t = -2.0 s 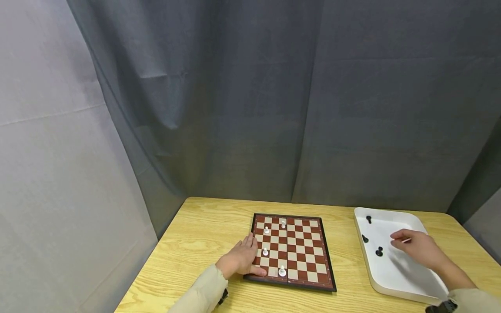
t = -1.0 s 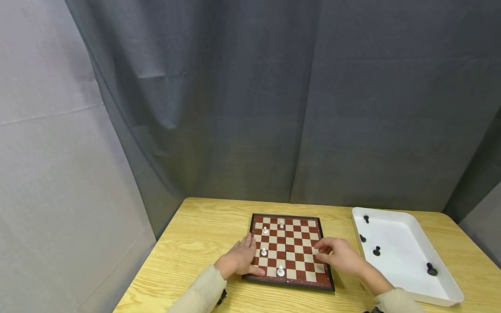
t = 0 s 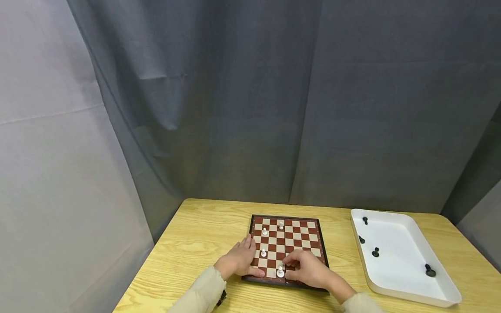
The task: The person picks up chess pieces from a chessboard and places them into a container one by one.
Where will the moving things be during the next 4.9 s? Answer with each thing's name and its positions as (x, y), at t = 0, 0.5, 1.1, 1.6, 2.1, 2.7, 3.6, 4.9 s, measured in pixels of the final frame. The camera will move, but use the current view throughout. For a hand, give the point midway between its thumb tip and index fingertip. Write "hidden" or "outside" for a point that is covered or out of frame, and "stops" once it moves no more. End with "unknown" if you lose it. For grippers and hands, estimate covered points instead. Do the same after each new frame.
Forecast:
tall white chess piece: (280, 271) (280, 272) (279, 271) (285, 266) (294, 260) (314, 251) (351, 235) (385, 235)
right hand: (288, 266) (284, 268) (285, 269) (289, 264) (298, 259) (317, 249) (351, 236) (386, 237)

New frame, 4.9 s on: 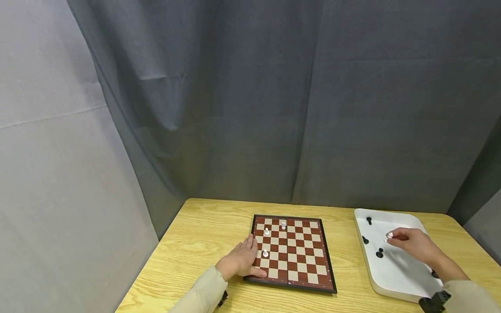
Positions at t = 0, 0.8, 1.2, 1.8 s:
right hand: (390, 237) (381, 234) (357, 232) (323, 239)

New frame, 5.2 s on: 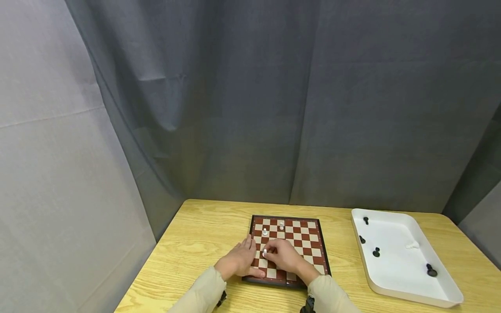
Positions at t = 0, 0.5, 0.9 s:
small white chess pawn: (265, 252) (277, 254) (289, 251)
right hand: (270, 251) (282, 251) (293, 249)

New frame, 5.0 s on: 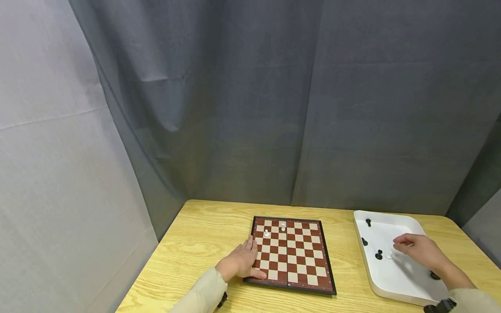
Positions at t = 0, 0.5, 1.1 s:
right hand: (395, 241) (383, 238) (346, 231)

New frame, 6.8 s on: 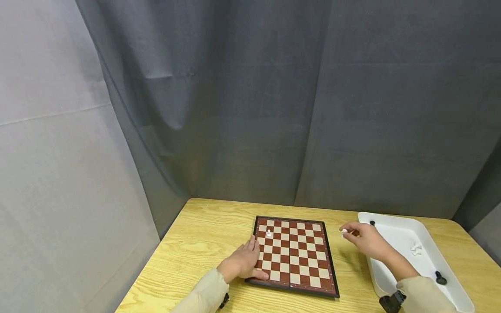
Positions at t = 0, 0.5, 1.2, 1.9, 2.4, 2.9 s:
small white chess piece: (344, 232) (358, 236) (376, 239) (393, 247) (392, 258) hidden
right hand: (345, 231) (359, 234) (376, 238) (392, 245) (398, 246) (384, 239)

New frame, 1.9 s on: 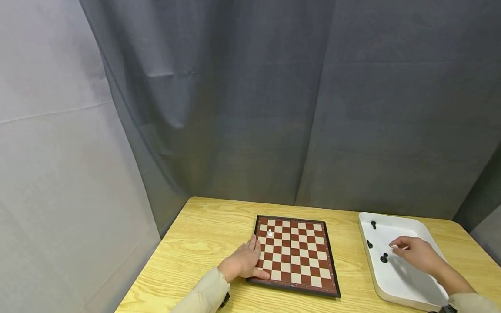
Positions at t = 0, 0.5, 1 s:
small white chess piece: (394, 247) (393, 258) hidden
right hand: (394, 245) (399, 246) (385, 239)

